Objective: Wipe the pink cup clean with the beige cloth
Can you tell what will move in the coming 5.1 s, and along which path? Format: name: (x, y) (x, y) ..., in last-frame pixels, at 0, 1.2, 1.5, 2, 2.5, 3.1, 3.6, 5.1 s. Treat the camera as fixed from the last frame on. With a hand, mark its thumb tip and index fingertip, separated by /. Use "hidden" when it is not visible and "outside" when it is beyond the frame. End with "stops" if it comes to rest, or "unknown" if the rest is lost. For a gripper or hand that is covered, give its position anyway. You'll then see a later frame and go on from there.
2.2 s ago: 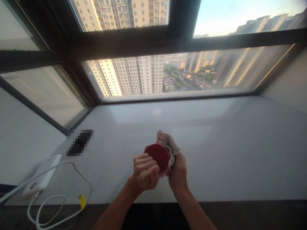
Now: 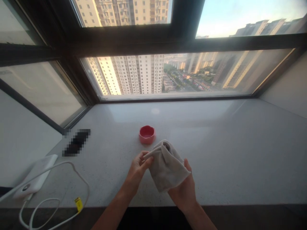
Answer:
pink cup: (147, 135) (147, 135) (147, 135) (188, 124) (204, 126) (204, 126) (204, 126) (133, 127)
beige cloth: (166, 166) (146, 161) (146, 161) (146, 161) (146, 161) (234, 155) (229, 152) (232, 152)
left hand: (153, 156)/(152, 156) (135, 132)/(134, 126) (135, 132)/(134, 126) (135, 132)/(134, 126) (135, 132)/(134, 126) (136, 132)/(134, 126) (136, 133)/(135, 127) (138, 131)/(137, 129)
right hand: (184, 158)/(166, 156) (162, 134)/(163, 126) (155, 132)/(156, 123) (181, 124)/(181, 118) (147, 157)/(143, 142) (204, 144)/(207, 134) (162, 135)/(165, 127) (210, 139)/(216, 134)

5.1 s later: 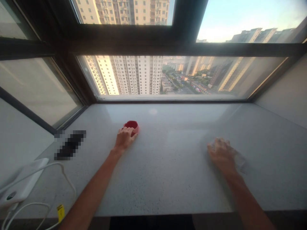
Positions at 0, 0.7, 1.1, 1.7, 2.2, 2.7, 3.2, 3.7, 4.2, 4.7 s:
pink cup: (131, 129) (101, 127) (100, 128) (100, 128) (102, 127) (157, 135) (155, 137) stops
beige cloth: (230, 157) (97, 165) (97, 172) (97, 172) (97, 172) (97, 172) (92, 167) (161, 174) (160, 171) (160, 171)
left hand: (136, 133)/(135, 131) (106, 131)/(104, 130) (130, 127)/(129, 122) (134, 134)/(133, 128) (109, 125)/(99, 120) (165, 139)/(156, 125) (102, 158)/(100, 148) (163, 155)/(156, 141) (139, 134)/(137, 127) (139, 133)/(137, 127)
right hand: (208, 143)/(213, 137) (71, 189)/(75, 162) (143, 140)/(140, 135) (170, 134)/(172, 128) (170, 134)/(172, 128) (170, 134)/(172, 128) (170, 134)/(172, 128) (170, 134)/(172, 128) (170, 134)/(172, 128) (164, 141)/(169, 131)

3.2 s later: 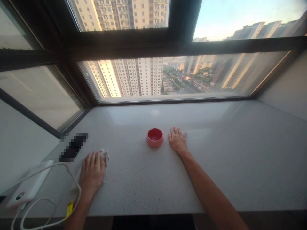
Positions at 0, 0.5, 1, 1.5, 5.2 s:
beige cloth: (94, 168) (161, 174) (160, 171) (160, 171) (169, 136)
left hand: (104, 159)/(102, 150) (163, 156)/(156, 142) (140, 135)/(138, 128) (139, 135)/(137, 129) (164, 156)/(163, 144)
right hand: (170, 134)/(172, 128) (170, 134)/(172, 128) (170, 134)/(172, 128) (164, 142)/(169, 131) (166, 131)/(163, 136)

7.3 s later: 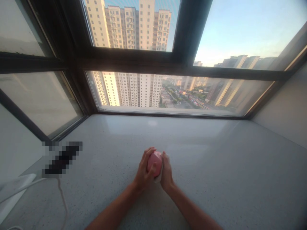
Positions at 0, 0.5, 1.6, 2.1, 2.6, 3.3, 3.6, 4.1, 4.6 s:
left hand: (156, 164)/(156, 152) (155, 166)/(156, 153) (157, 170)/(157, 155) (152, 162)/(154, 152) (153, 164)/(153, 149) (153, 161)/(154, 151) (153, 161)/(153, 151) (149, 155)/(155, 152) (151, 160)/(155, 151)
right hand: (165, 153)/(158, 158) (165, 154)/(158, 161) (165, 154)/(158, 161) (163, 154)/(157, 162) (163, 153)/(158, 160) (164, 154)/(158, 160) (164, 154)/(157, 161) (154, 159)/(154, 171) (160, 155)/(156, 163)

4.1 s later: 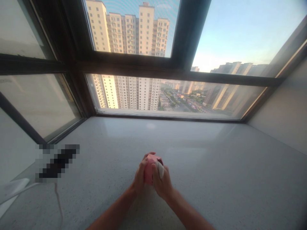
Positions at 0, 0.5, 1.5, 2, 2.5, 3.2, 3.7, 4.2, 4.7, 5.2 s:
beige cloth: (160, 170) (160, 172) (162, 177) (159, 176) (160, 170) (159, 175) (161, 169) (162, 170) (160, 179) (161, 175)
left hand: (147, 158)/(154, 155) (150, 163)/(153, 153) (159, 176)/(154, 152) (150, 164)/(153, 156) (146, 158)/(153, 154) (147, 163)/(152, 155) (147, 159)/(153, 156) (146, 162)/(152, 154) (153, 172)/(152, 157) (156, 175)/(152, 152)
right hand: (153, 162)/(153, 175) (159, 158)/(155, 166) (162, 153)/(154, 161) (160, 157)/(154, 167) (152, 163)/(153, 174) (160, 157)/(154, 167) (154, 161)/(153, 173) (156, 159)/(154, 171) (163, 155)/(156, 163) unknown

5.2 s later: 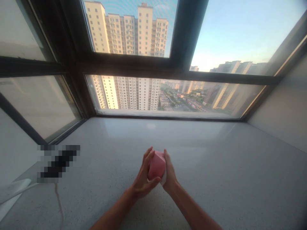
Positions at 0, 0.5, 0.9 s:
left hand: (156, 174)/(152, 151) (148, 163)/(151, 152) (147, 156)/(154, 152)

